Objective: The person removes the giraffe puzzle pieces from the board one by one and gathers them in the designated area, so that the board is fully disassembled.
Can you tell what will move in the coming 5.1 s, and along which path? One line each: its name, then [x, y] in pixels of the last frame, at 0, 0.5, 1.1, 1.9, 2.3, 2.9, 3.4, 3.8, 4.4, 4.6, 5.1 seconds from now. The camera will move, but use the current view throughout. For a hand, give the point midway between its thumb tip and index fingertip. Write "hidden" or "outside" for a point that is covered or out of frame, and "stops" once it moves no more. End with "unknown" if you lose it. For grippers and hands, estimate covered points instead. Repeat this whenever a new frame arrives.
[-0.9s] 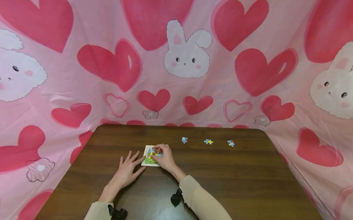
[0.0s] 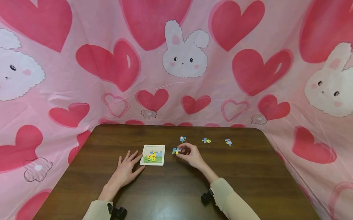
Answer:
blue puzzle piece with a yellow corner: [176, 151] [184, 158] [184, 160] hidden hidden [184, 161] stops
right hand: [176, 153] [184, 160] [184, 162] [172, 154] [160, 153] [152, 154] [152, 155] [152, 155] [150, 157] [150, 157] [153, 152]

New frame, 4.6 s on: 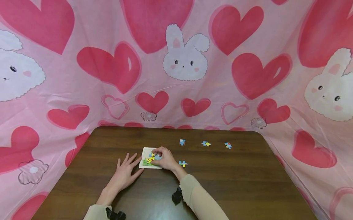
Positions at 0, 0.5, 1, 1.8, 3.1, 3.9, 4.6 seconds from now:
yellow and blue giraffe puzzle piece: [152, 156] [155, 153] [165, 150] [191, 152] [210, 163] stops
right hand: [149, 160] [152, 155] [164, 152] [190, 155] [210, 164] [192, 151] [168, 153]

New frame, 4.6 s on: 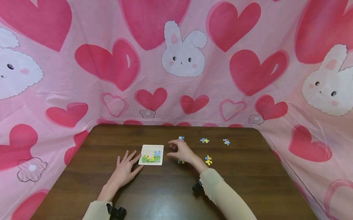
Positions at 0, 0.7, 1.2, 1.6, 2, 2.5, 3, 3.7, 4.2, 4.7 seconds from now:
right hand: [167, 150] [156, 158] [156, 159] [155, 157] [152, 158] [154, 158] [157, 157] [160, 158] [161, 160] [162, 160]

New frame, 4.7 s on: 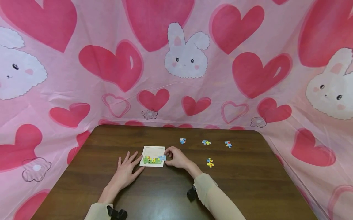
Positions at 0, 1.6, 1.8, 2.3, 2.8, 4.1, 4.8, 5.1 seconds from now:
light blue puzzle piece with a yellow tab: [162, 158] [184, 150] [196, 150] [218, 155] [231, 159] [234, 162] stops
right hand: [164, 161] [186, 153] [198, 154] [220, 158] [233, 162] [197, 156] [153, 160] [150, 161]

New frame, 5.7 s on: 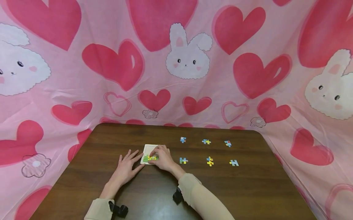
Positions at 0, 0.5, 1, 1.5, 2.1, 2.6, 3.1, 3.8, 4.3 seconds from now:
green corner puzzle piece with a yellow patch: [147, 159] [146, 159] [146, 160] [150, 158] [167, 163] [182, 172] [184, 182] stops
right hand: [148, 162] [146, 162] [146, 162] [149, 160] [168, 166] [182, 175] [185, 185] [185, 182] [170, 163]

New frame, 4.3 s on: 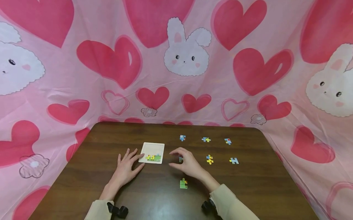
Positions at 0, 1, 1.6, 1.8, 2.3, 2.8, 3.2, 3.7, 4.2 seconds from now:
right hand: [169, 161] [150, 162] [151, 161] [150, 161] [150, 162] [149, 162] [148, 162] [147, 164] [149, 160]

